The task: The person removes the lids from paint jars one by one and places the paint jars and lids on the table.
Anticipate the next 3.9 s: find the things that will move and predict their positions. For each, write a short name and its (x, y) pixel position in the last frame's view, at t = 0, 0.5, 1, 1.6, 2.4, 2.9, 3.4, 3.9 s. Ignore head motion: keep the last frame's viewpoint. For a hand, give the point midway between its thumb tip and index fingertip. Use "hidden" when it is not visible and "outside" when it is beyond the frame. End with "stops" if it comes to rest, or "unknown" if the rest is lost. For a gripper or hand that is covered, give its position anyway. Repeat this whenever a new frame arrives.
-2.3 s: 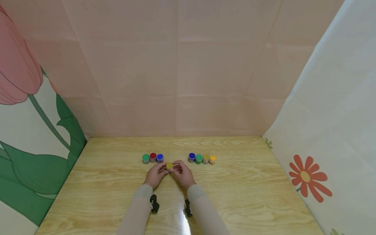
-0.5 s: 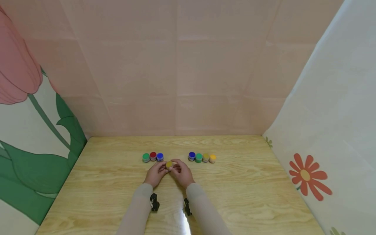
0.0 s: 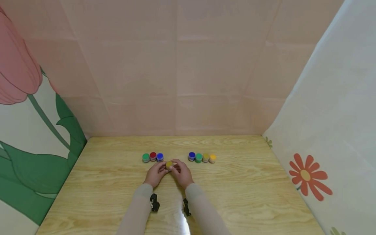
ochre paint jar: (169, 168) (169, 168) (169, 168) (169, 164) (169, 158) stops
ochre jar lid: (169, 164) (170, 164) (175, 163) (175, 172) (171, 177) stops
left hand: (178, 166) (178, 166) (178, 166) (178, 164) (178, 162) (177, 163) (166, 161) (167, 160)
right hand: (180, 164) (181, 163) (186, 163) (184, 172) (178, 177) (178, 177) (180, 167) (174, 156)

